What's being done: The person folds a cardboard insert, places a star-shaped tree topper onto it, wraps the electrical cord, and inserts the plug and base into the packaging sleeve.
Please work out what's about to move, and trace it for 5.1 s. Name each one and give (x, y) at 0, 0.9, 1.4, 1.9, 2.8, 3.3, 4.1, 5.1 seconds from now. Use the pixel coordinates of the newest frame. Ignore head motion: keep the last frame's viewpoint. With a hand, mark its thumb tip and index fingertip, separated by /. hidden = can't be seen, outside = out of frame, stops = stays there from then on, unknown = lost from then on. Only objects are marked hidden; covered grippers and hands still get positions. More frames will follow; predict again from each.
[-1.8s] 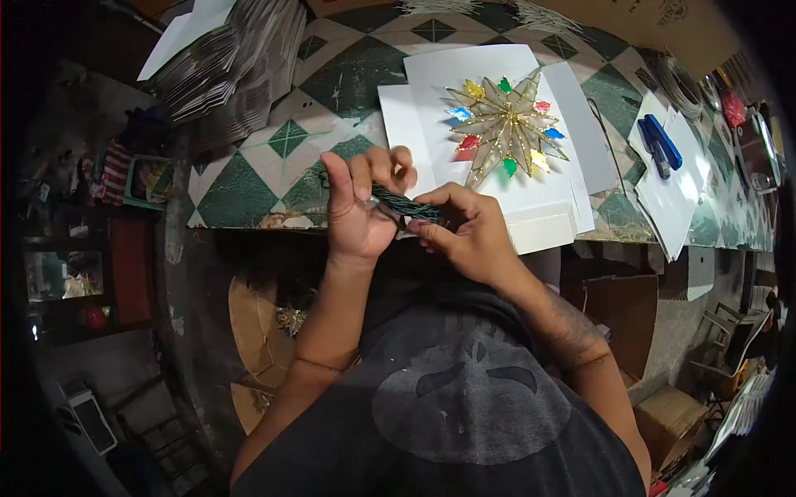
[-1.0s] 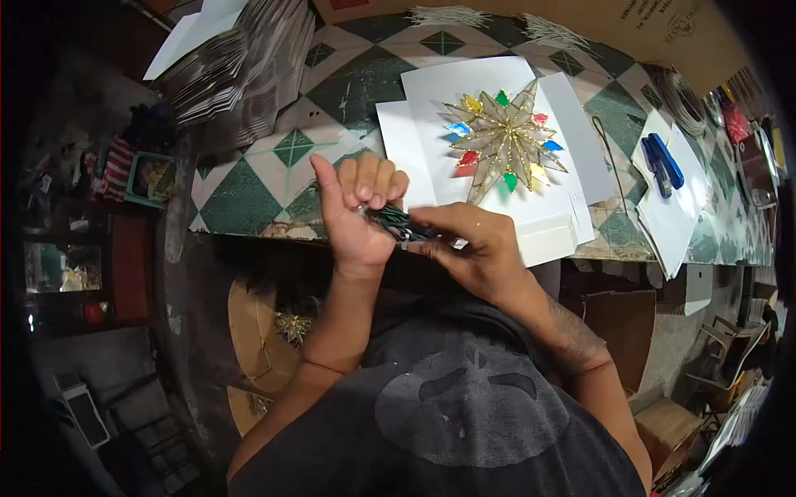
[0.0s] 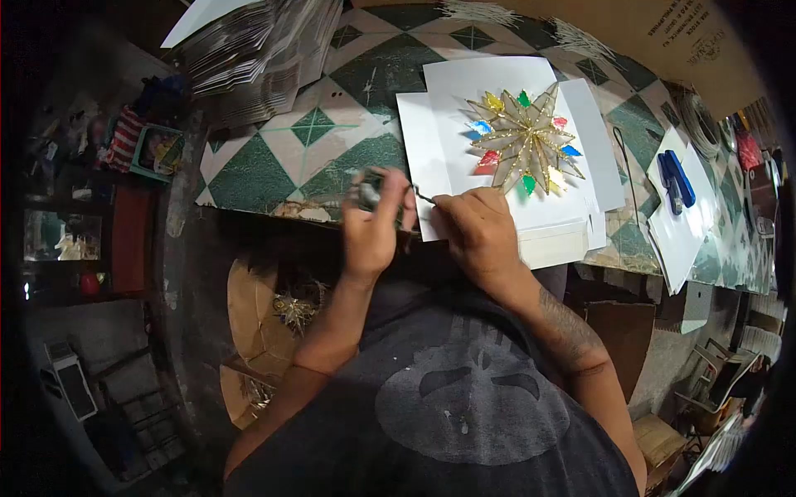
green electrical cord with plug: (379, 195) (411, 203) (476, 232) (492, 257) (491, 292) (473, 284) (471, 301) (462, 289)
left hand: (410, 188)/(411, 186) (450, 202)/(432, 215) (478, 300)/(478, 263) (503, 278)/(516, 239) (486, 299)/(480, 288) (483, 277)/(459, 283) (488, 282)/(462, 290) (478, 281)/(467, 276)
right hand: (439, 214)/(439, 200) (468, 318)/(466, 283) (497, 277)/(503, 263) (505, 266)/(514, 253) (548, 299)/(555, 289) (542, 304)/(550, 274) (537, 313)/(539, 279) (545, 268)/(546, 219)

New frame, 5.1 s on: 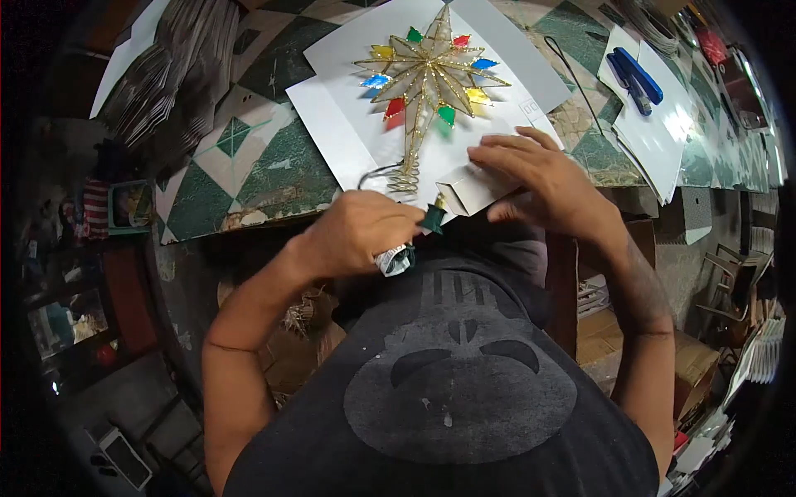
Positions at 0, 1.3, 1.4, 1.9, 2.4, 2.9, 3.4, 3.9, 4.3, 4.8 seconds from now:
green electrical cord with plug: (400, 252) (382, 245) (387, 257) (380, 196) (331, 169) (327, 170) (367, 186) (375, 185) (347, 172) (354, 173)
gold star tree topper: (428, 72) (426, 89) (435, 97) (418, 74) stops
white cardboard insert with sleeve: (428, 107) (422, 120) (427, 127) (423, 108) (415, 108) (413, 102) (407, 97) (409, 103) (406, 104) (399, 97)
left hand: (415, 239)/(403, 237) (399, 215)/(383, 224) (399, 221)/(383, 229) (408, 223)/(379, 215) (415, 210)/(370, 192) (411, 208)/(383, 183) (367, 205)/(355, 194) (375, 201)/(373, 194) (405, 215)/(387, 189) (376, 213)/(362, 201)
right hand: (490, 205)/(473, 150) (456, 233)/(454, 219) (459, 242)/(454, 228) (448, 216)/(460, 195) (432, 208)/(440, 193) (427, 216)/(438, 209) (440, 185)/(439, 160) (439, 204)/(423, 181) (435, 208)/(417, 187) (431, 200)/(411, 181)

